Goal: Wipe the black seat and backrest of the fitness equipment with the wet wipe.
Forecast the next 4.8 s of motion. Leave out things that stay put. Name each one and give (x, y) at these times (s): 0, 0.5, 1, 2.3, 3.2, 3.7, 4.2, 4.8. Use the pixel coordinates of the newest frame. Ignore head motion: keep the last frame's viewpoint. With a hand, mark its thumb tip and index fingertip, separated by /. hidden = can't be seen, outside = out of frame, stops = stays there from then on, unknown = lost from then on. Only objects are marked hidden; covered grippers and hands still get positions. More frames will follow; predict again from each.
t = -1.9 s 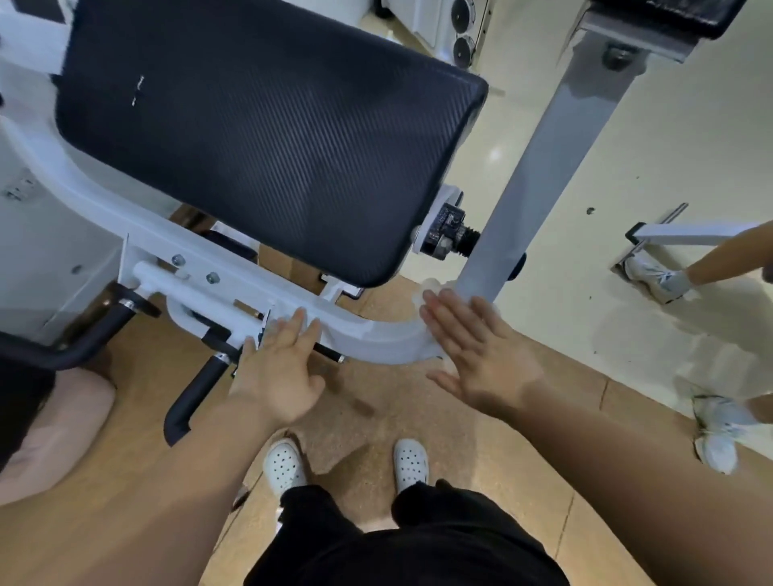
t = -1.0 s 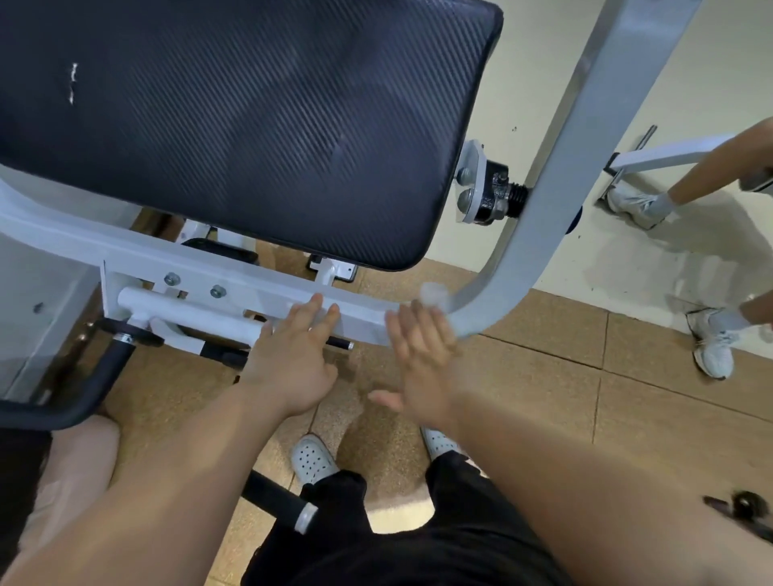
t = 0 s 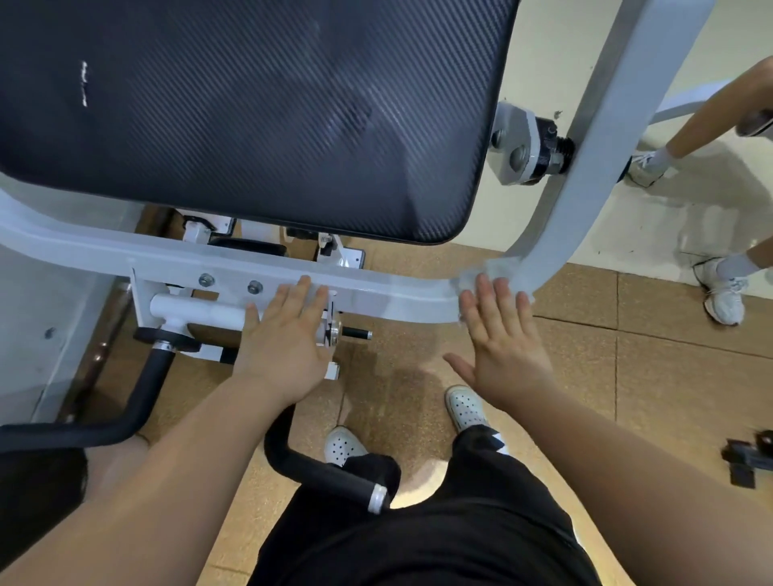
white wet wipe: (493, 283) (434, 278) (338, 265) (229, 250) (269, 258) (78, 224) (91, 219) (57, 210)
left hand: (324, 336)/(320, 279) (301, 333)/(305, 270) (259, 326)/(252, 269) (150, 316)/(180, 253) (77, 288)/(83, 236) (3, 287)/(16, 225) outside/(11, 221) outside
right hand: (448, 348)/(473, 285) (398, 340)/(413, 281) (323, 345)/(324, 277) (182, 315)/(221, 258) (212, 301)/(267, 261) (45, 293)/(74, 227) (7, 276)/(83, 223) outside/(58, 216)

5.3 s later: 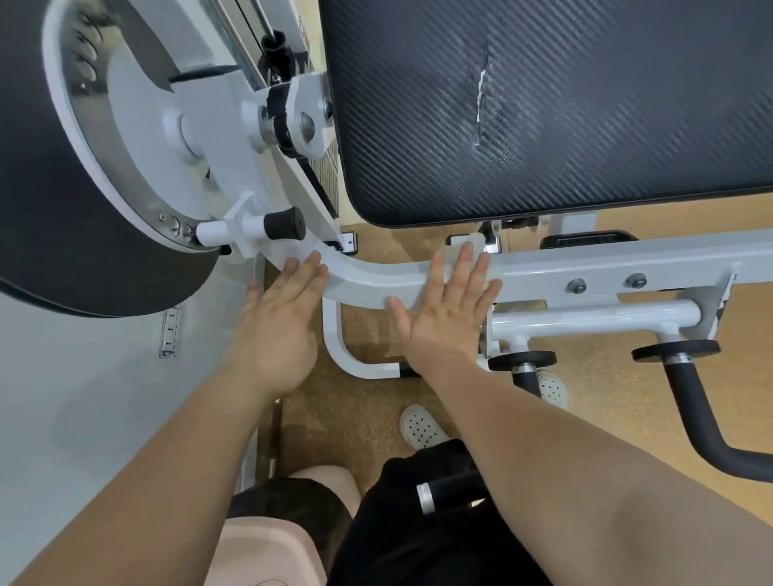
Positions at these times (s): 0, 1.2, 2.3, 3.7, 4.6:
white wet wipe: (465, 253) (388, 263) (323, 272) (302, 224) (230, 152)
left hand: (300, 319)/(317, 256) (302, 327)/(312, 260) (266, 316)/(262, 244) (244, 300)/(255, 215) (242, 284)/(238, 229)
right hand: (397, 292)/(449, 248) (360, 342)/(376, 260) (364, 327)/(327, 287) (315, 298)/(282, 224) (269, 191)/(245, 132)

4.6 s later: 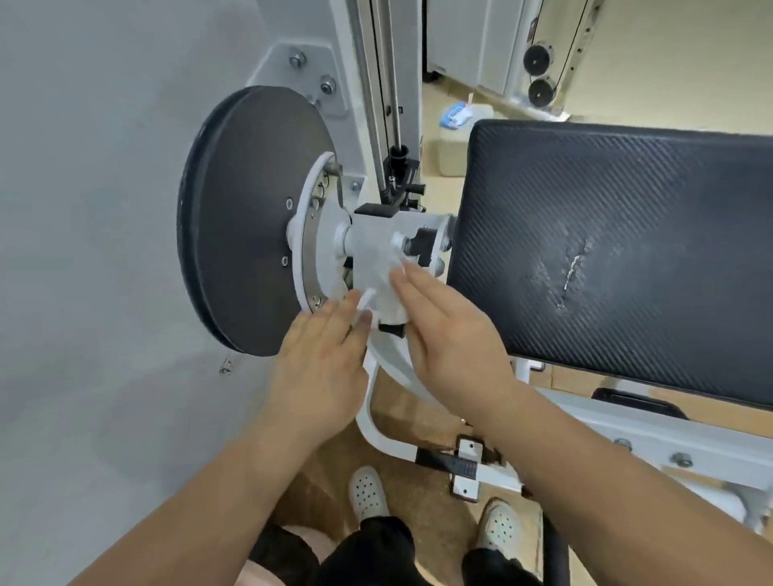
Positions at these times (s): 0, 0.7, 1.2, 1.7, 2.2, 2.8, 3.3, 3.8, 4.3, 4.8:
white wet wipe: (389, 280) (363, 233) (347, 227) (333, 220) (337, 243) (337, 220) (333, 242) (326, 272) (324, 258) (252, 214)
left hand: (349, 360)/(359, 318) (284, 289)/(296, 233) (277, 247)/(272, 206) (269, 240)/(272, 216) (258, 244)/(268, 216) (260, 238)/(267, 221) (254, 245)/(264, 226) (250, 250)/(265, 220) (234, 251)/(239, 195) (216, 326)/(230, 273)
right hand: (407, 314)/(402, 268) (339, 315)/(354, 230) (324, 251)/(363, 202) (279, 247)/(313, 204) (272, 260)/(328, 231) (273, 228)/(325, 218) (269, 280)/(322, 237) (268, 309)/(320, 261) (259, 287)/(320, 237) (326, 307)/(306, 266)

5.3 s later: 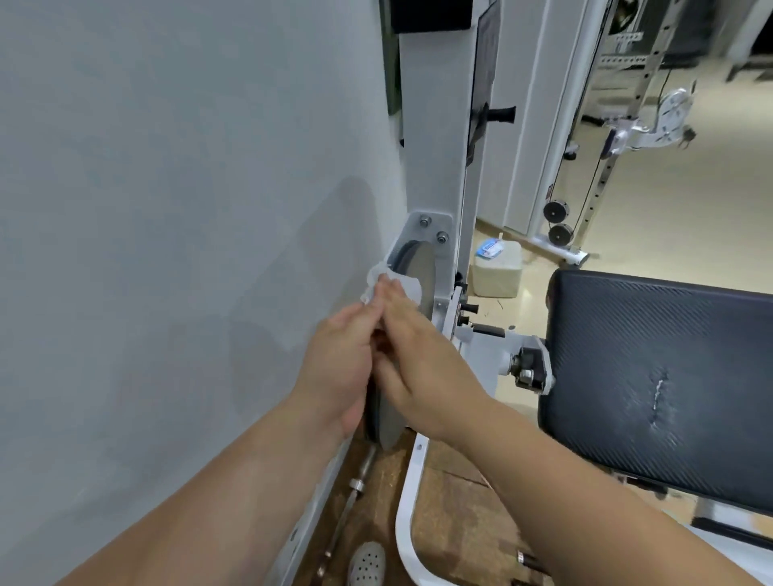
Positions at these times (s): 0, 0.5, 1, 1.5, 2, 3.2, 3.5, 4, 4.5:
white wet wipe: (391, 284) (341, 238) (376, 245) (387, 263) (389, 222) hidden hidden hidden (383, 233)
left hand: (383, 293)/(411, 301) (328, 253)/(342, 250) (386, 264)/(388, 238) (367, 265)/(385, 254) (386, 208)/(402, 216) (368, 318)/(373, 295) (374, 337)/(374, 315) (375, 270)/(386, 254) (379, 238)/(398, 232)
right hand: (377, 346)/(377, 282) (361, 285)/(377, 245) (375, 259)/(379, 229) (390, 249)/(386, 244) (395, 233)/(406, 213) (353, 271)/(370, 263) (356, 277)/(375, 269) (387, 258)/(393, 231) (381, 254)/(397, 230)

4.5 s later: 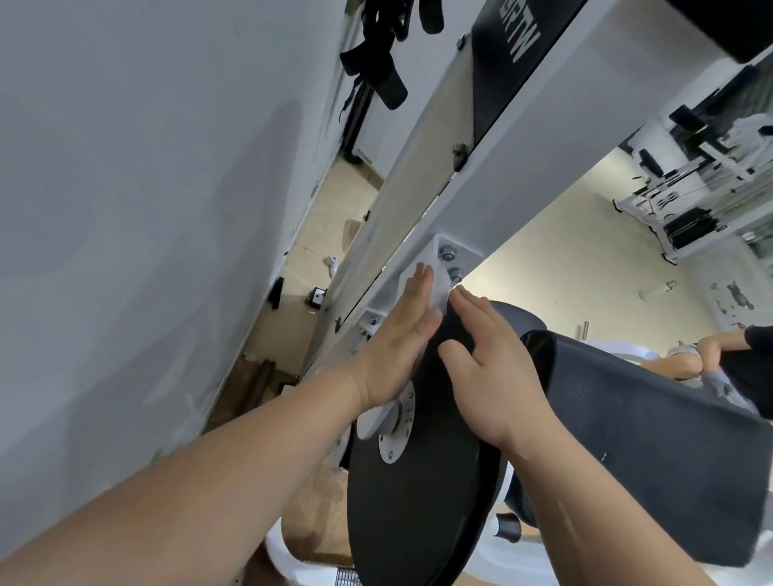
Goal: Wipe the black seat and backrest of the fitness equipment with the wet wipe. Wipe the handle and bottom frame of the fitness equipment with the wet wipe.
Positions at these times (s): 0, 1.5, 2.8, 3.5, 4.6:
white wet wipe: (423, 280) outside (642, 546) (624, 498) (575, 394)
left hand: (444, 308)/(427, 271) outside (634, 554)/(619, 520) (617, 519)/(615, 491) (600, 400)/(588, 362)
right hand: (450, 340)/(448, 284) (639, 571)/outside (635, 511)/(636, 522) (625, 469)/(629, 483) (613, 419)/(617, 383)

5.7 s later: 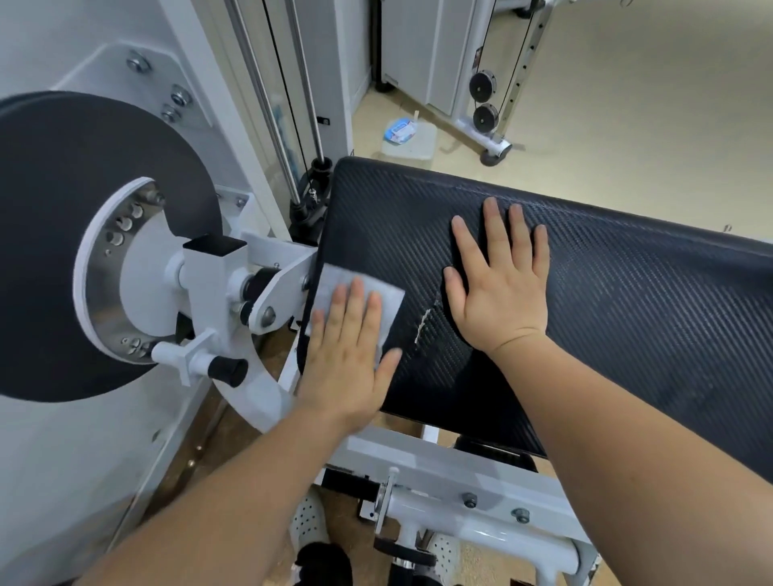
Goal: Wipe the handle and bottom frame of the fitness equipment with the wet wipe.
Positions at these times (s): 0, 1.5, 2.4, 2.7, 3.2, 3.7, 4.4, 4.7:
white wet wipe: (355, 309) (360, 296) (430, 300) (412, 304) (441, 284) (456, 268) (437, 274) (478, 377)
left hand: (390, 347)/(367, 294) (366, 325)/(371, 304) (414, 325)/(409, 314) (364, 313)/(358, 319) (359, 335)/(322, 352) (345, 338)/(330, 339) (346, 342)/(329, 346) (346, 343)/(330, 348)
right hand: (453, 264)/(467, 216) (395, 275)/(414, 282) (471, 267)/(441, 249) (481, 279)/(456, 268) (385, 321)/(406, 281) (410, 263)/(422, 230) (374, 285)/(397, 224) (410, 385)/(446, 325)

